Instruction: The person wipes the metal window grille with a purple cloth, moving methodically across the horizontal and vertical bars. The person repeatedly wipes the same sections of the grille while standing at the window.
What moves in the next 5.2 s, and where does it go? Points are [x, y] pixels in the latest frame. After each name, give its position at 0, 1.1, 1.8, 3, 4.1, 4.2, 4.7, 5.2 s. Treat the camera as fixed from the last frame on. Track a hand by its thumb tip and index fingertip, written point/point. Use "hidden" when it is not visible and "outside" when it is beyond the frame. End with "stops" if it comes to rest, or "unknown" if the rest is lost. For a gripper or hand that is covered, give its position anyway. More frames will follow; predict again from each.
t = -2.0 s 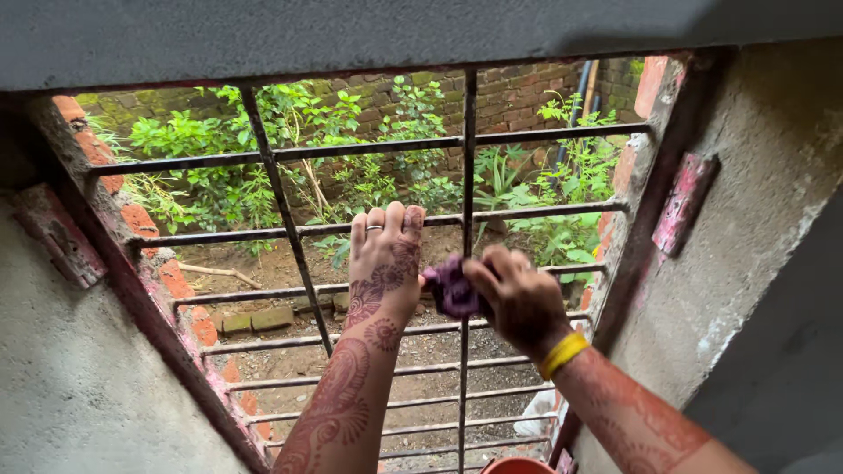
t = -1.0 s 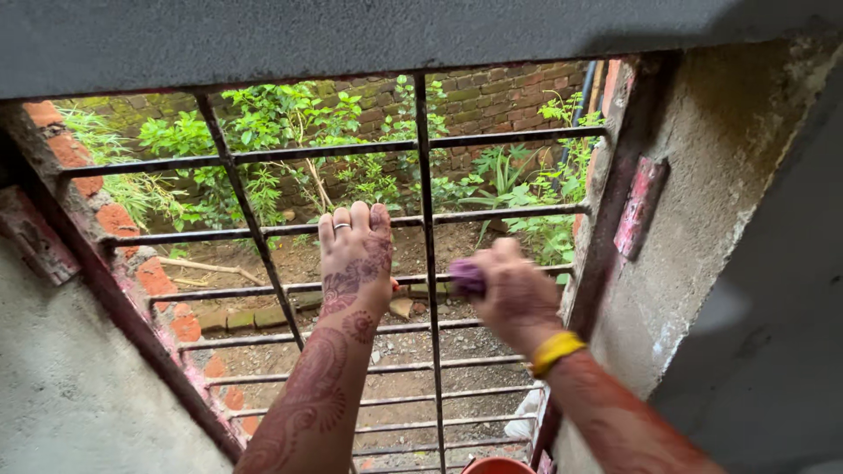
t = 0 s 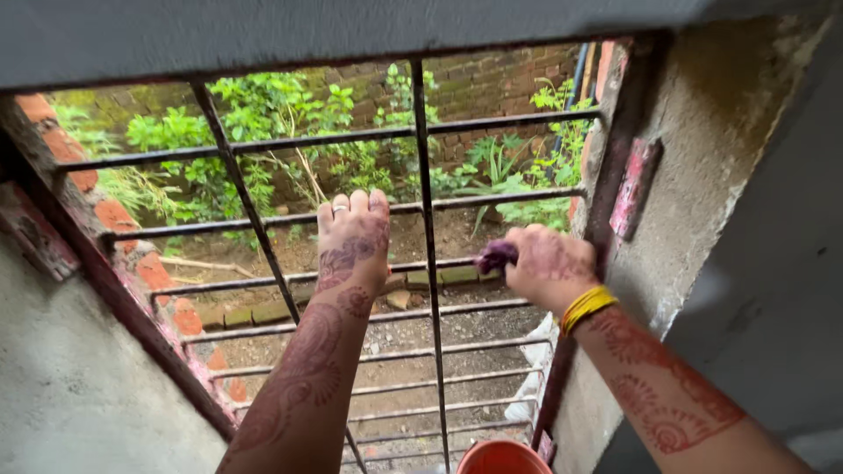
purple cloth: [499, 255] [448, 263] [468, 261] [461, 259] [444, 293] [451, 289] [454, 263] [517, 263]
left hand: [370, 249]/[372, 203] [376, 245]/[377, 197] [383, 260]/[376, 199] [385, 261]/[378, 196] [369, 230]/[373, 210] [366, 232]/[373, 202] [369, 221]/[378, 194] [371, 223]/[376, 204]
right hand: [491, 258]/[498, 249] [451, 256]/[453, 255] [475, 271]/[470, 253] [473, 270]/[484, 259] [439, 265]/[439, 255] [445, 267]/[442, 258] [457, 264]/[460, 257] [518, 259]/[514, 251]

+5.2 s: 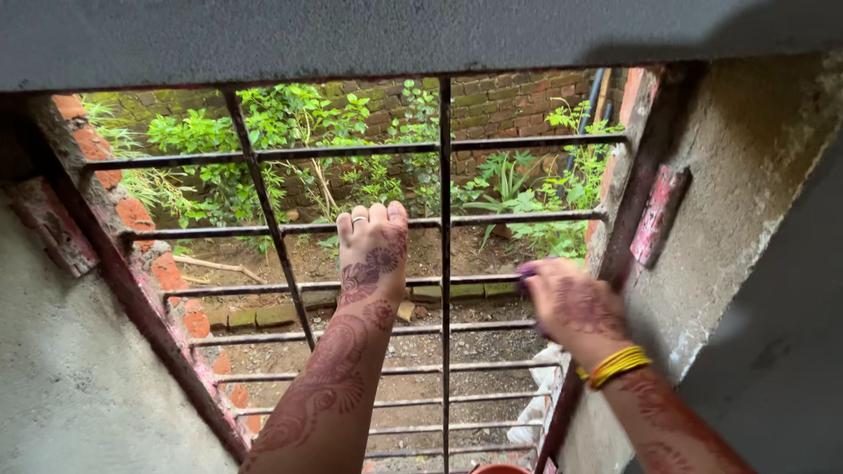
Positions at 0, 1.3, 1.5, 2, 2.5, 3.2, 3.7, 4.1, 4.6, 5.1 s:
purple cloth: [529, 279] [536, 266] [473, 285] [522, 280] [521, 272] [553, 283] [465, 270] [477, 272] [538, 267] [480, 273]
left hand: [385, 232]/[391, 214] [383, 233]/[390, 204] [389, 231]/[396, 208] [386, 228]/[392, 203] [387, 241]/[395, 207] [380, 243]/[392, 210] [388, 254]/[393, 213] [385, 233]/[395, 206] [380, 241]/[390, 209] [387, 239]/[395, 207]
right hand: [530, 276]/[527, 268] [561, 271]/[560, 272] [485, 285]/[492, 289] [528, 274]/[539, 274] [539, 277]/[530, 257] [564, 284]/[561, 258] [493, 276]/[483, 261] [482, 269]/[489, 278] [559, 263]/[562, 267] [496, 278]/[496, 278]

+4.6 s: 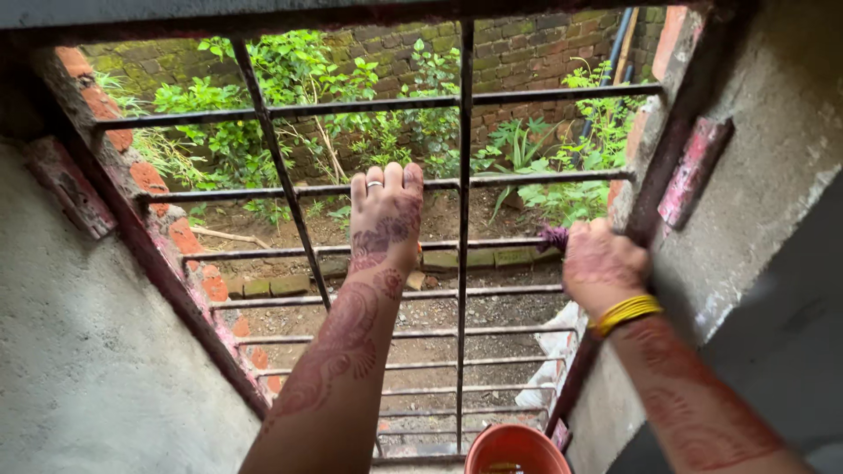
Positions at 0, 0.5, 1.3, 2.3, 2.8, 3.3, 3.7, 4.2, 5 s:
purple cloth: [555, 238] [494, 244] [546, 242] [548, 238] [549, 236] [494, 252] [391, 231] [442, 217] [450, 199]
left hand: [393, 210]/[404, 176] [400, 207]/[409, 174] [398, 213]/[411, 169] [391, 212]/[412, 170] [400, 222]/[409, 173] [511, 266]/[492, 208] [428, 237]/[377, 207] [493, 215]/[420, 200] [488, 193]/[436, 195]
right hand: [578, 235]/[580, 239] [511, 249]/[511, 250] [562, 244]/[563, 240] [558, 252]/[565, 246] [573, 267]/[586, 225] [512, 197]/[473, 216] [519, 226]/[510, 231] [486, 227]/[498, 254] [482, 230]/[496, 246]

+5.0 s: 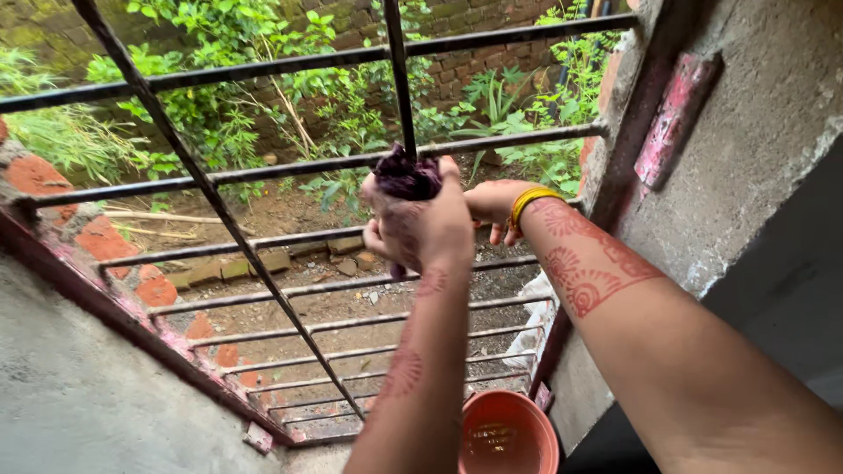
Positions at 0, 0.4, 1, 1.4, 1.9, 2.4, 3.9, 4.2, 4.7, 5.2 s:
purple cloth: [407, 179] [408, 186] [413, 180] [411, 185] [405, 186] [384, 240] [413, 244] [357, 256] [401, 245] [321, 255]
left hand: [448, 168]/[392, 176] [435, 191]/[428, 188] [443, 190]/[426, 188] [431, 192]/[399, 182] [435, 196]/[405, 198] [372, 271]/[375, 207] [417, 242]/[410, 224] [354, 269]/[343, 227] [405, 231]/[396, 227] [322, 236]/[314, 227]
right hand: [451, 208]/[471, 222] [433, 200]/[480, 227] [441, 186]/[482, 225] [446, 191]/[483, 207] [450, 184]/[481, 208] [445, 186]/[473, 206] [455, 194]/[486, 209] [453, 191]/[486, 211] [454, 198]/[485, 208] [449, 188]/[483, 204]

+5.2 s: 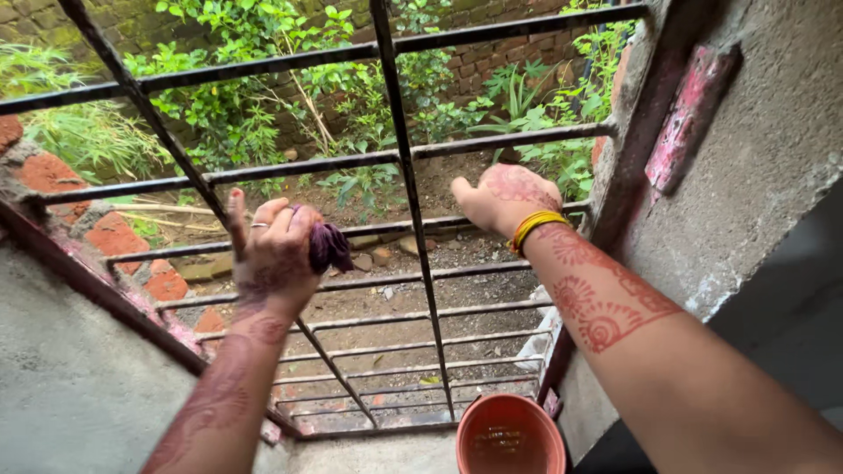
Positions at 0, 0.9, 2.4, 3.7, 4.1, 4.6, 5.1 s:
purple cloth: [327, 246] [418, 235] [334, 249] [311, 288] [336, 255] [347, 209] [357, 226]
left hand: [328, 227]/[319, 218] [423, 223]/[406, 209] [328, 256]/[312, 255] [320, 264]/[315, 246] [337, 278]/[331, 219] [355, 192]/[319, 180] [372, 233]/[363, 212]
right hand: [458, 180]/[493, 198] [462, 183]/[493, 199] [470, 192]/[488, 214] stops

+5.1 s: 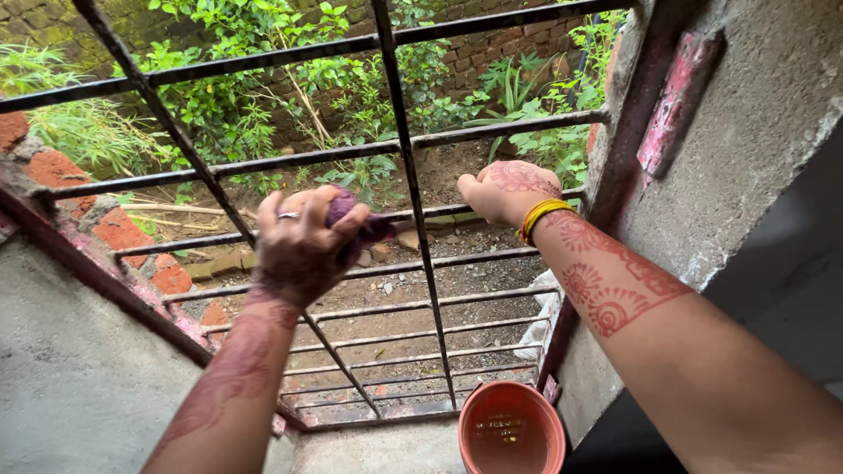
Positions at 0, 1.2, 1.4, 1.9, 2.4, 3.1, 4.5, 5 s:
purple cloth: [356, 221] [419, 228] [336, 236] [411, 227] [423, 224] [407, 226] [432, 193] [428, 182]
left hand: [370, 228]/[361, 207] [411, 205]/[407, 194] [350, 213]/[331, 218] [405, 209]/[403, 204] [423, 213]/[411, 210] [407, 227]/[401, 209] [446, 157]/[450, 166] [447, 165]/[391, 165]
right hand: [468, 180]/[486, 201] [463, 182]/[488, 206] [460, 184]/[485, 208] [461, 180]/[485, 202] [466, 179]/[485, 201] [464, 180]/[482, 202] [467, 200]/[481, 198] [454, 178]/[484, 207]

